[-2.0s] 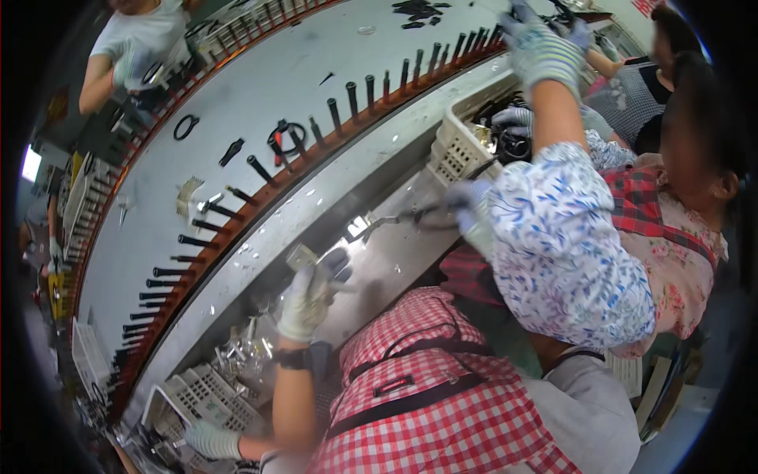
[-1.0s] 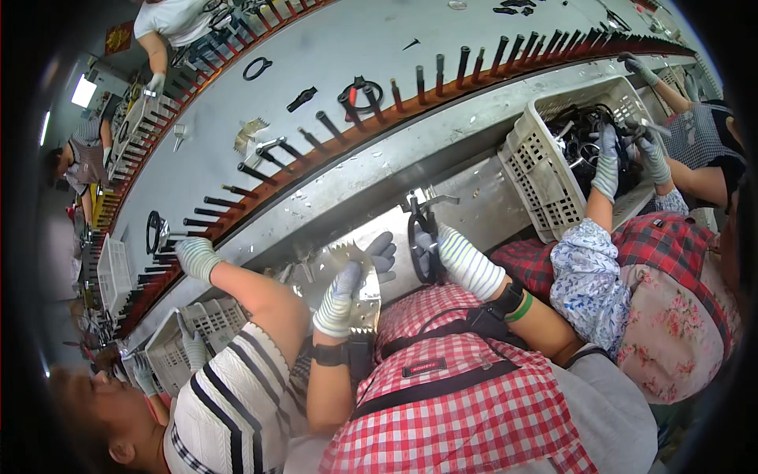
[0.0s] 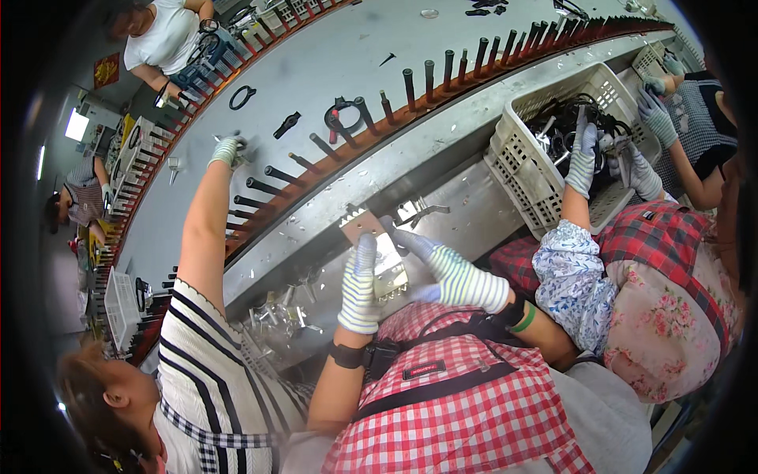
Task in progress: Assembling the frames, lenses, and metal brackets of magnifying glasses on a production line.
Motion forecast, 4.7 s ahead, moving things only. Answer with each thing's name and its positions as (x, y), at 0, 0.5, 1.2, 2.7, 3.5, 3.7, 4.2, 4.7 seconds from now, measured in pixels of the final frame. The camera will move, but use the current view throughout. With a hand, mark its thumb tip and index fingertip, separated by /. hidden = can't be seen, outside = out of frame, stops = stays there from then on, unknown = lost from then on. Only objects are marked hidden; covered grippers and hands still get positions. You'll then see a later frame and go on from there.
large black magnifier frame: hidden hidden (386, 253) (400, 341) (384, 348) (361, 328) (363, 332) (381, 296)
toothed metal bracket: (374, 251) (422, 254) (431, 237) (398, 285) (426, 290) (429, 314) (413, 330) (399, 300)
left hand: (366, 238)/(388, 227) (384, 249)/(397, 242) (413, 288)/(429, 270) (362, 324)/(399, 293) (386, 386)/(399, 317) (329, 327)/(369, 292) (332, 310)/(380, 296) (375, 272)/(391, 274)
right hand: (414, 282)/(397, 235) (421, 257)/(420, 208) (414, 250)/(417, 223) (406, 310)/(389, 283) (434, 330)/(420, 296) (442, 346)/(424, 318) (435, 354)/(425, 346) (395, 309)/(405, 299)

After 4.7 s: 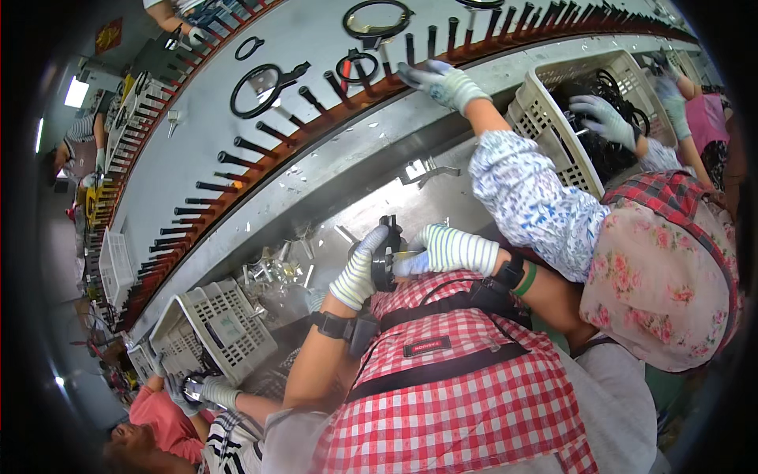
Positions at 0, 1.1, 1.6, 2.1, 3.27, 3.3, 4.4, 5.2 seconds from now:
large black magnifier frame: (385, 256) (442, 248) (377, 260) (367, 264) (569, 24) (560, 21) outside (345, 39)
black round magnifier frame: hidden hidden hidden hidden (379, 298) (381, 303) (337, 335) (291, 336)
toothed metal bracket: (405, 262) (456, 256) (397, 267) (383, 272) (571, 33) (563, 31) (387, 1) (354, 53)
left hand: (380, 229)/(397, 232) (418, 214)/(438, 223) (360, 221)/(387, 222) (355, 231)/(379, 228) (349, 280)/(380, 251) (354, 288)/(383, 255) (298, 331)/(333, 299) (263, 332)/(286, 310)
right hand: (400, 272)/(412, 262) (423, 253)/(440, 262) (375, 264)/(398, 268) (368, 268)/(391, 273) (532, 71)/(525, 62) (528, 65)/(521, 56) (390, 37)/(390, 32) (411, 63)/(409, 48)

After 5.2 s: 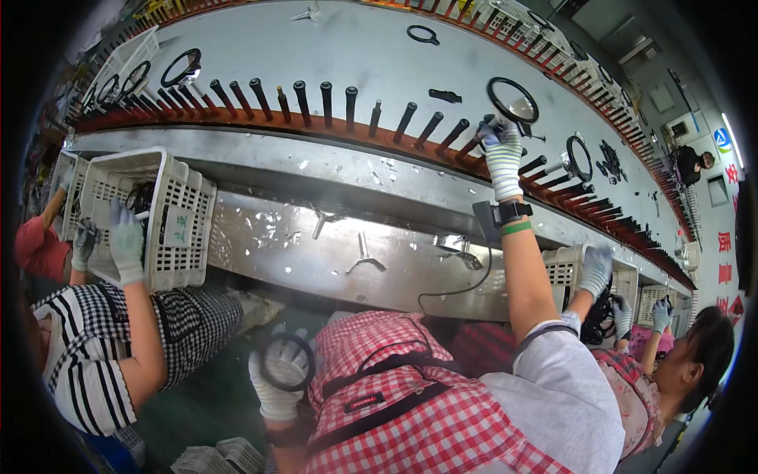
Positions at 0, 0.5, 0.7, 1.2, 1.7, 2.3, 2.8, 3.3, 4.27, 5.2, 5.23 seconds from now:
large black magnifier frame: (513, 100) (419, 66) (419, 66) (419, 66) (419, 66) (419, 66) (419, 66) (419, 66) hidden hidden hidden
black round magnifier frame: (287, 361) (299, 369) (323, 367) (325, 349) (382, 322) (417, 280) (424, 274) (608, 165) (511, 112) (404, 52) (404, 52)
toothed metal bracket: (513, 114) (419, 80) (419, 80) (419, 80) (419, 80) (419, 80) (419, 80) (419, 80) hidden hidden hidden
toothed metal bracket: (364, 257) (364, 257) (380, 254) (384, 325) (407, 311) (418, 286) (427, 269) (589, 158) (502, 121) (411, 75) (411, 75)
left hand: (250, 351)/(281, 329) (255, 359)/(297, 332) (275, 356)/(323, 329) (290, 317)/(339, 312) (379, 284)/(400, 289) (434, 248)/(445, 256) (432, 241)/(436, 247) (401, 257)/(393, 234) (383, 304)/(377, 289) (440, 225)/(433, 231) (437, 226)/(429, 232)
right hand: (483, 128)/(487, 115) (380, 254)/(371, 251) (391, 261)/(385, 261) (425, 359)/(416, 345) (446, 341)/(434, 329) (448, 292)/(446, 293) (456, 283)/(445, 252) (559, 152)/(554, 143) (487, 152)/(489, 145) (567, 272)/(562, 276) (568, 273)/(563, 276)

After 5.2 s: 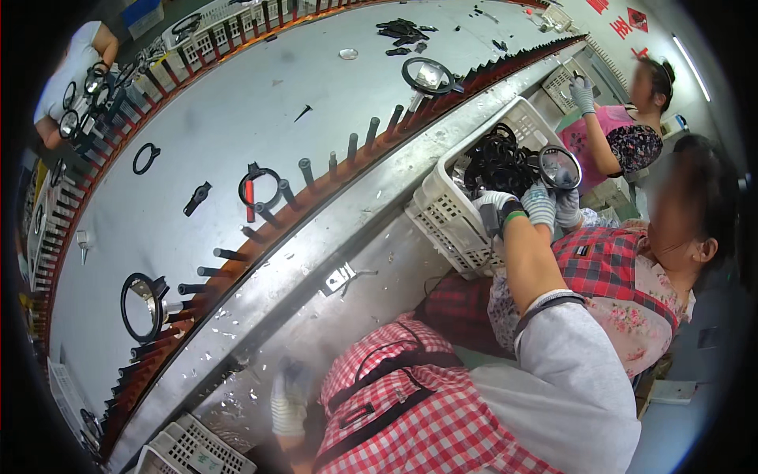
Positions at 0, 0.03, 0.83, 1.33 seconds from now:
black magnifier frame with lens: hidden hidden (352, 247) (282, 408)
left hand: (277, 373)/(290, 357) (277, 375)/(288, 360) (282, 386)/(279, 353) (284, 421)/(256, 379)
right hand: (472, 207)/(470, 212) (474, 206)/(472, 211) (367, 232)/(365, 226) (308, 439)/(286, 410)

